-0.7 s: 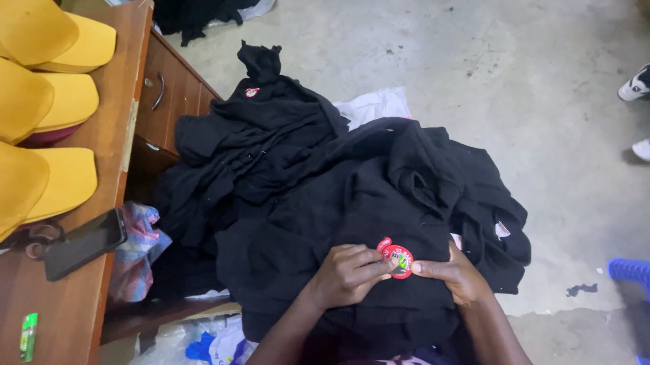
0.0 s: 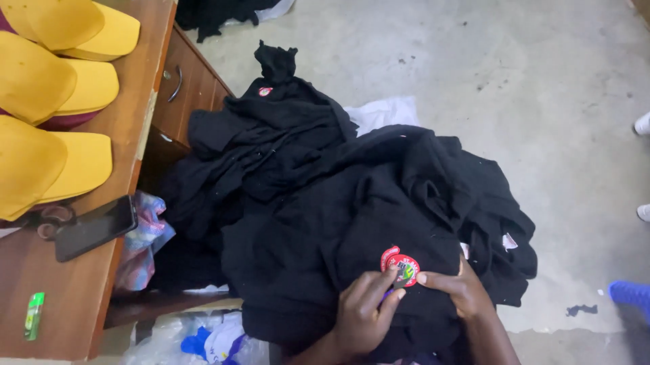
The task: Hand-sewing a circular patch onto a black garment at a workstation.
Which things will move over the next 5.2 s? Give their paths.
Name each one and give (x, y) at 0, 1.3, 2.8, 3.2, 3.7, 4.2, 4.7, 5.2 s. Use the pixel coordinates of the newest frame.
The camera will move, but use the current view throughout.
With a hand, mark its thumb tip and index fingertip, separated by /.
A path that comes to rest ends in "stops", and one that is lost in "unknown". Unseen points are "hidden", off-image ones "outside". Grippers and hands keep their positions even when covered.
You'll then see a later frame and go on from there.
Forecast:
purple thread snips: (389, 290) (399, 286) (390, 286) (390, 278) (389, 269) (388, 260) (372, 233) (330, 229)
left hand: (400, 289)/(394, 269) (406, 288)/(400, 267) (409, 289)/(404, 267) (404, 283)/(405, 268) (404, 283)/(405, 268) (405, 258)/(405, 255) (379, 227)/(382, 234) (349, 228)/(355, 214)
right hand: (417, 278)/(420, 242) (418, 270)/(416, 252) (421, 264)/(417, 251) (422, 263)/(417, 247) (423, 265)/(420, 247) (423, 266)/(422, 239) (380, 290)/(388, 250) (439, 262)/(428, 246)

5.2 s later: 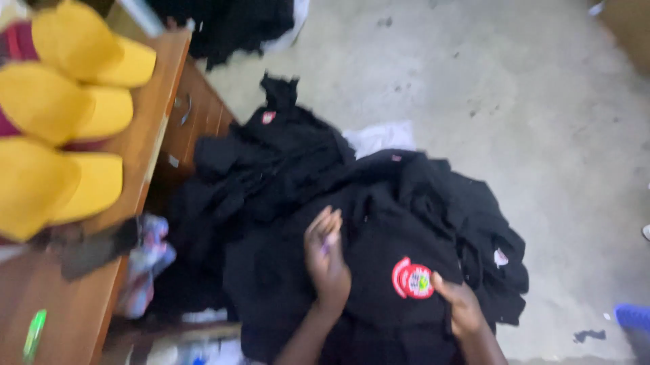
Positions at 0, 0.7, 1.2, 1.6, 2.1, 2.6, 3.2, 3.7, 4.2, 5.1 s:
purple thread snips: (325, 246) (392, 311) (393, 310) (395, 309) hidden hidden (378, 303) (369, 289) (370, 288) (377, 288)
left hand: (342, 244)/(348, 232) (398, 318)/(390, 292) (398, 317)/(389, 289) (399, 314)/(388, 288) (396, 310)/(391, 289) (394, 307)/(387, 285) (385, 307)/(392, 291) (376, 300)/(394, 288) (377, 291)/(390, 282) (377, 296)/(385, 274)
right hand: (433, 279)/(422, 264) (424, 279)/(428, 264) (425, 291)/(423, 276) (420, 273)/(421, 258) (422, 274)/(424, 260) (427, 294)/(427, 274) (414, 275)/(421, 253) (412, 273)/(414, 259) (410, 275)/(411, 260) (425, 293)/(423, 270)

